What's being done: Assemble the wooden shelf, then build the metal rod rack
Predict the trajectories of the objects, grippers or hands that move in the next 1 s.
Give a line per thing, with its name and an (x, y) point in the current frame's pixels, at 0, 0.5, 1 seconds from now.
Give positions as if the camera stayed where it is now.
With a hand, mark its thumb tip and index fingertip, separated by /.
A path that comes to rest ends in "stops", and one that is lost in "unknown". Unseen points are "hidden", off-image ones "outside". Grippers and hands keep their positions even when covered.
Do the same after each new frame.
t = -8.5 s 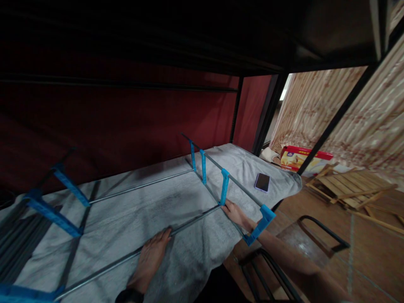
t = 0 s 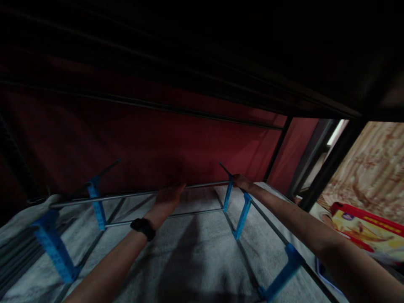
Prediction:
metal rack frame with blue connectors: (170, 244) (171, 237) (175, 237)
grey metal rod: (148, 193) (154, 187) (157, 183)
left hand: (177, 192)/(185, 185) (184, 187)/(188, 186) (185, 185)/(188, 186)

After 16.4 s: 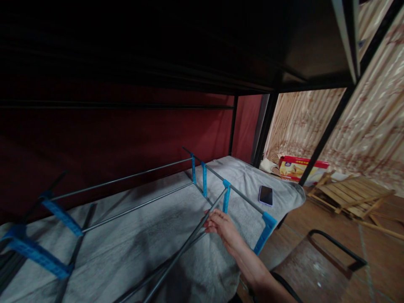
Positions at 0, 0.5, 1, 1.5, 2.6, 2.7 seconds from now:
grey metal rod: (174, 262) (160, 253) (160, 245) (144, 266) (163, 243) (161, 238)
right hand: (208, 214)/(207, 216) (206, 211)/(206, 215) (222, 225)/(215, 227) (213, 225)/(206, 225) (232, 182)/(228, 179) (228, 178)/(225, 175)

